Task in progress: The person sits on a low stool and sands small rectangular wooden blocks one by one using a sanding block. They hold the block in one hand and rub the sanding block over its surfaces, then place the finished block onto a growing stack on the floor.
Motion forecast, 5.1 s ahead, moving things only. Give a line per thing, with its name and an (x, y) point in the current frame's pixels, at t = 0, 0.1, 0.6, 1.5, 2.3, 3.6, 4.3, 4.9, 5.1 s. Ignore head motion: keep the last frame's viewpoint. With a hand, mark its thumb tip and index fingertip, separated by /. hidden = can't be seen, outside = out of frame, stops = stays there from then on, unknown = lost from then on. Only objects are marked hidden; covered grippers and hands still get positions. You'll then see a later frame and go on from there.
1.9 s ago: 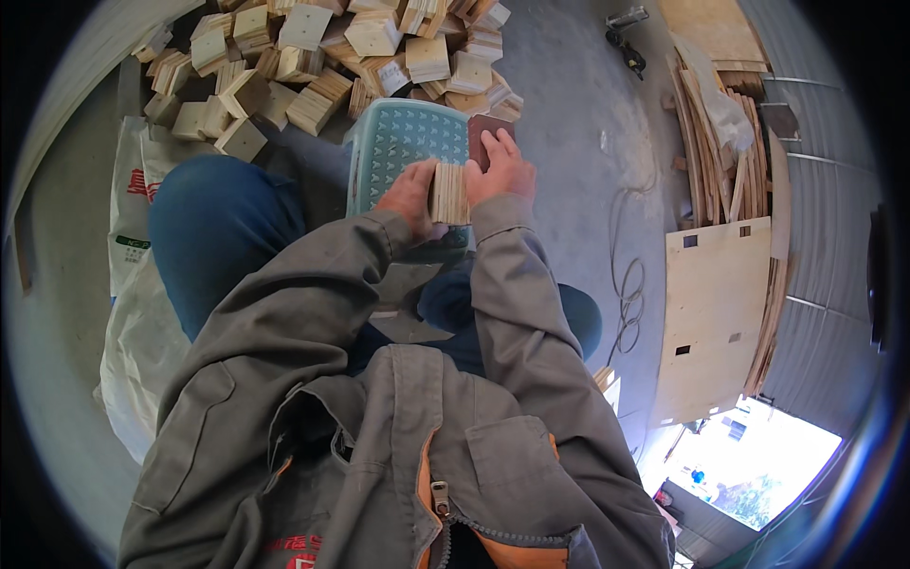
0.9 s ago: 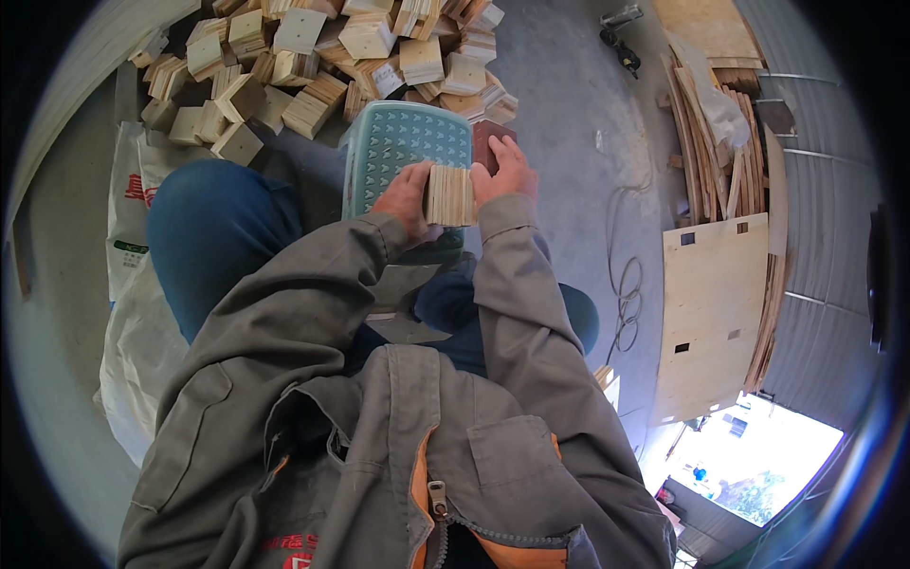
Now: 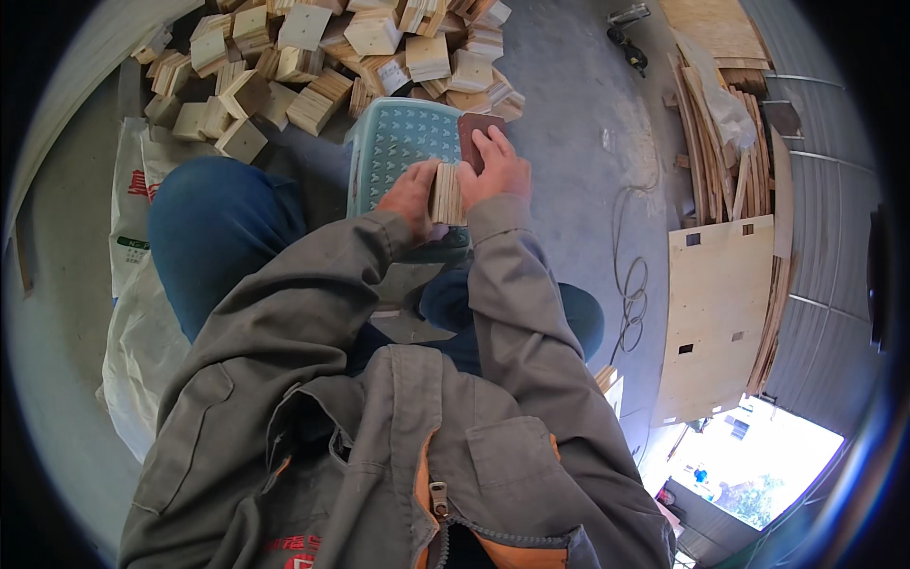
layered plywood block: (448, 193) (448, 194) (459, 188) (456, 194) (454, 216) (444, 181) (449, 186) stops
reddish-brown sanding block: (482, 144) (485, 145) (462, 238) (487, 246) (485, 238) (474, 232) (490, 158) (475, 205) (494, 140)
left hand: (443, 226)/(438, 162) (442, 225)/(439, 162) (447, 218)/(439, 162) (446, 220)/(437, 161) (436, 230)/(434, 178) (436, 212)/(423, 149) (442, 217)/(435, 155) stops
right hand: (463, 170)/(477, 137) (465, 173)/(479, 139) (448, 275)/(455, 237) (477, 258)/(499, 231) (485, 241)/(493, 225) (452, 264)/(472, 231) (465, 180)/(481, 147) (453, 232)/(466, 197) (471, 159)/(488, 129)

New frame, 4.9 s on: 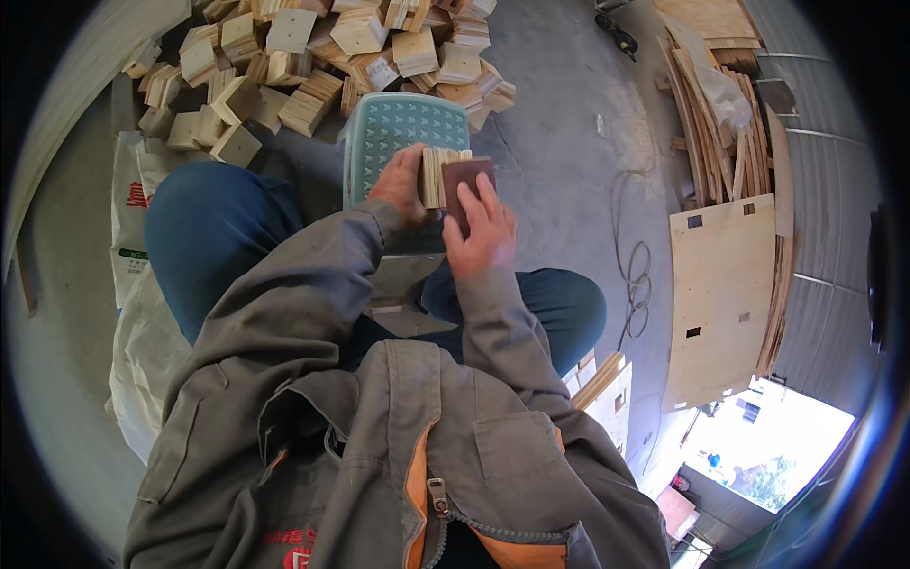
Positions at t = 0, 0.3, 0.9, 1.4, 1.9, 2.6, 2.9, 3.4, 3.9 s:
reddish-brown sanding block: (469, 193) (484, 128) (481, 223) (476, 134) (483, 222) (476, 171) (467, 221) (471, 126) (452, 218)
right hand: (449, 221)/(460, 186) (462, 148)/(478, 117) (457, 255)/(468, 219) (458, 156)/(467, 124) (464, 252)/(474, 217) (457, 202)/(466, 165) (452, 254)/(458, 219) (454, 154)/(464, 122) (438, 255)/(442, 218)

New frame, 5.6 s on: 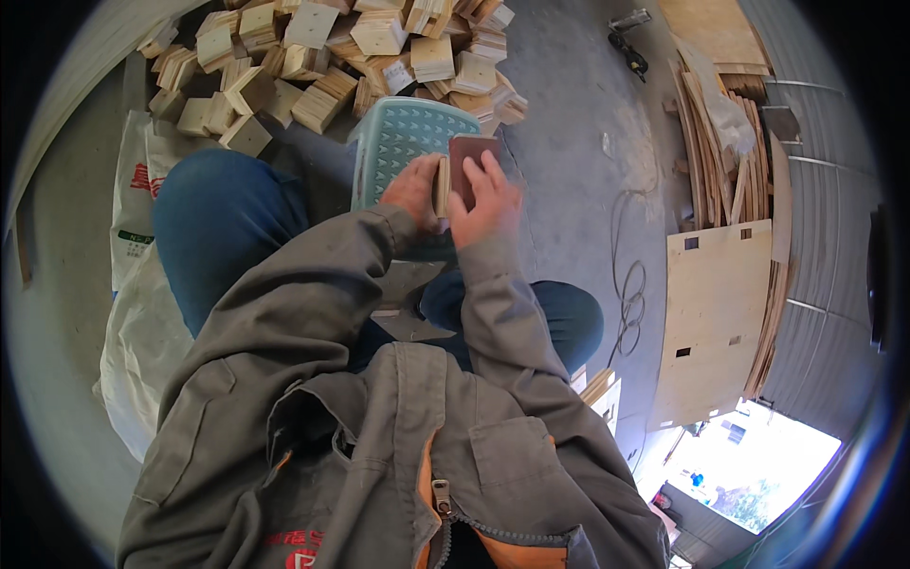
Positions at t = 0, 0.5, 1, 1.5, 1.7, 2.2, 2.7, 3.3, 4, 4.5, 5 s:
layered plywood block: (444, 186) (458, 182) (460, 190) stops
reddish-brown sanding block: (475, 171) (478, 223) (500, 156) (497, 238) (500, 194) (498, 202) (500, 214) (500, 210) (502, 200) (498, 209) (496, 238)
right hand: (452, 198)/(466, 163) (460, 251)/(472, 217) (486, 175)/(507, 147) (494, 245)/(508, 218) (500, 198)/(510, 175) (496, 205)/(505, 182) (500, 217)/(510, 195) (500, 212)/(510, 190) (501, 202)/(516, 178) (494, 219)/(510, 193) (495, 243)/(511, 218)

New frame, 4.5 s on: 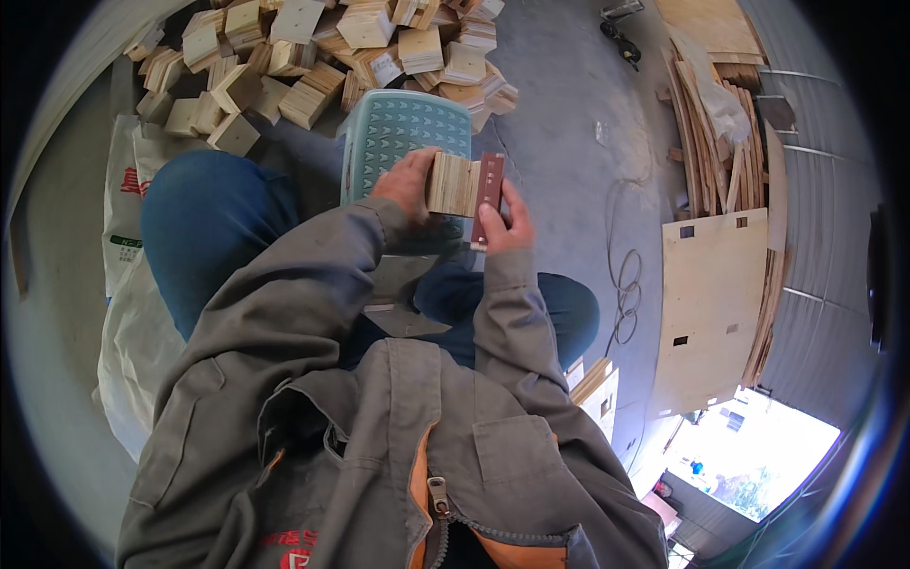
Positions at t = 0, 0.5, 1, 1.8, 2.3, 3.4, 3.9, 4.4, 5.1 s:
reddish-brown sanding block: (488, 201) (487, 230) (493, 174) (481, 248) (484, 238) (487, 232) (489, 233) (467, 214) (462, 215)
left hand: (440, 215)/(436, 150) (436, 211)/(433, 151) (439, 214)/(436, 151) (439, 218)/(429, 151) (431, 217)/(429, 146) (427, 208)/(439, 157) (436, 221)/(420, 142) (439, 222)/(430, 155) (443, 217)/(432, 157)
right hand: (484, 211)/(500, 183) (485, 235)/(501, 209) (491, 171)/(498, 154) (483, 249)/(488, 231) (487, 240)/(494, 226) (490, 233)/(495, 220) (489, 235)/(501, 221) (447, 245)/(462, 211) (442, 249)/(455, 212)

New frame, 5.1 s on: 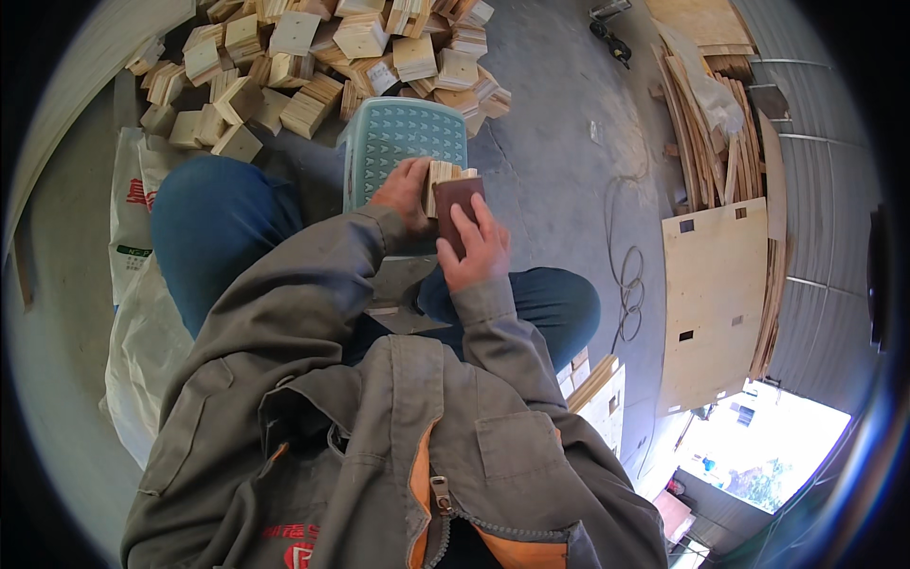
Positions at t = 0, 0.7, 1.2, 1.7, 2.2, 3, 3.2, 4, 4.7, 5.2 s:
reddish-brown sanding block: (461, 212) (466, 141) (457, 233) (467, 145) (458, 233) (451, 223) (453, 236) (452, 224) (463, 136) (454, 232)
right hand: (443, 246)/(454, 210) (448, 163)/(460, 131) (441, 265)/(450, 230) (447, 168)/(460, 136) (441, 265)/(451, 229) (434, 259)/(443, 221) (439, 271)/(446, 234) (437, 259)/(447, 222) (445, 158)/(457, 129) (441, 268)/(448, 233)

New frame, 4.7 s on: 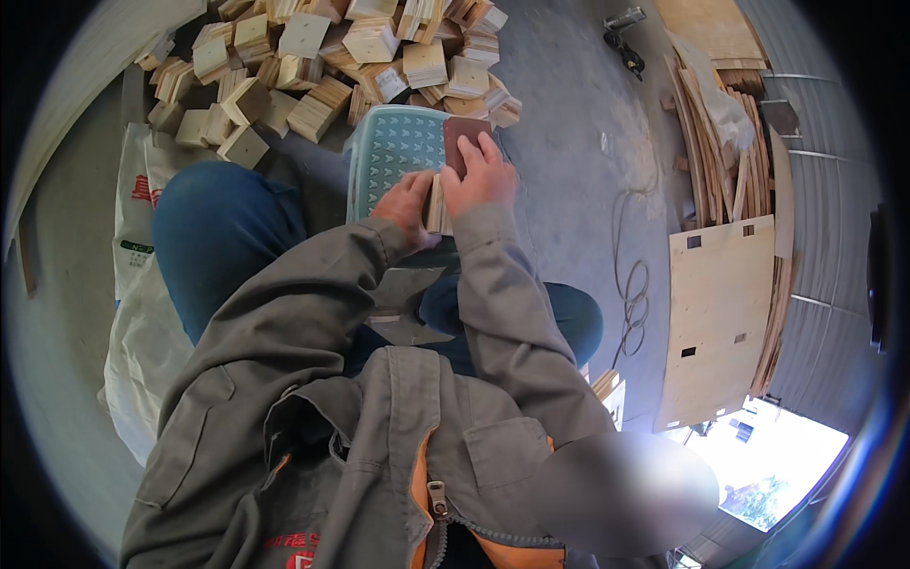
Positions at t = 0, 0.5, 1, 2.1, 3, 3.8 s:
layered plywood block: (438, 203) (454, 196) (450, 205) (456, 205) (458, 208) (447, 200)
reddish-brown sanding block: (468, 148) (455, 247) (493, 161) (492, 181) (496, 194) (486, 261)
right hand: (448, 170)/(461, 140) (441, 282)/(449, 248) (476, 183)/(494, 155) (499, 178)/(499, 163) (507, 188)/(503, 176) (497, 257)/(493, 246)

